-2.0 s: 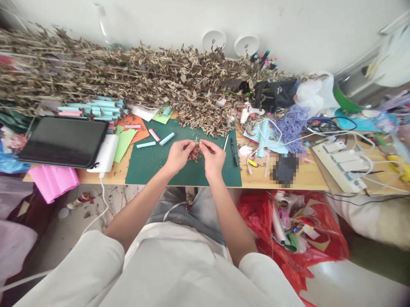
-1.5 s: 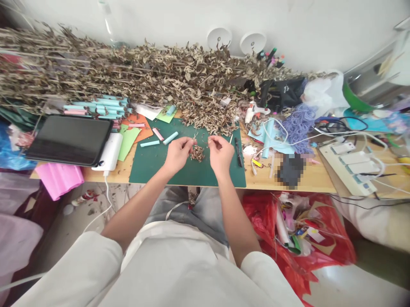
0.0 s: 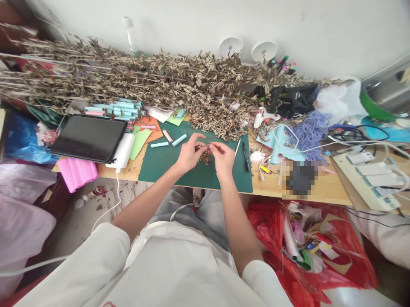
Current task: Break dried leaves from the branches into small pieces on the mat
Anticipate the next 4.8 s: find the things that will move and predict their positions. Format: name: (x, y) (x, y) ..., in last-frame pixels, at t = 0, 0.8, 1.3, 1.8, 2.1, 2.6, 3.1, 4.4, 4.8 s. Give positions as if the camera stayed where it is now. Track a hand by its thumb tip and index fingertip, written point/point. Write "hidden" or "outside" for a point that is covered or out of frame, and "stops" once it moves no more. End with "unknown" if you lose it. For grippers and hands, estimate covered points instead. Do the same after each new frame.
left hand: (206, 149)/(208, 141) (205, 152)/(204, 150) (207, 155)/(206, 152) stops
right hand: (210, 145)/(209, 144) (205, 152)/(204, 151) (207, 153)/(206, 154) (208, 154)/(207, 148) (209, 154)/(206, 151) (210, 154)/(207, 154) (210, 154)/(206, 154) (210, 155)/(207, 154) (212, 153)/(209, 151)

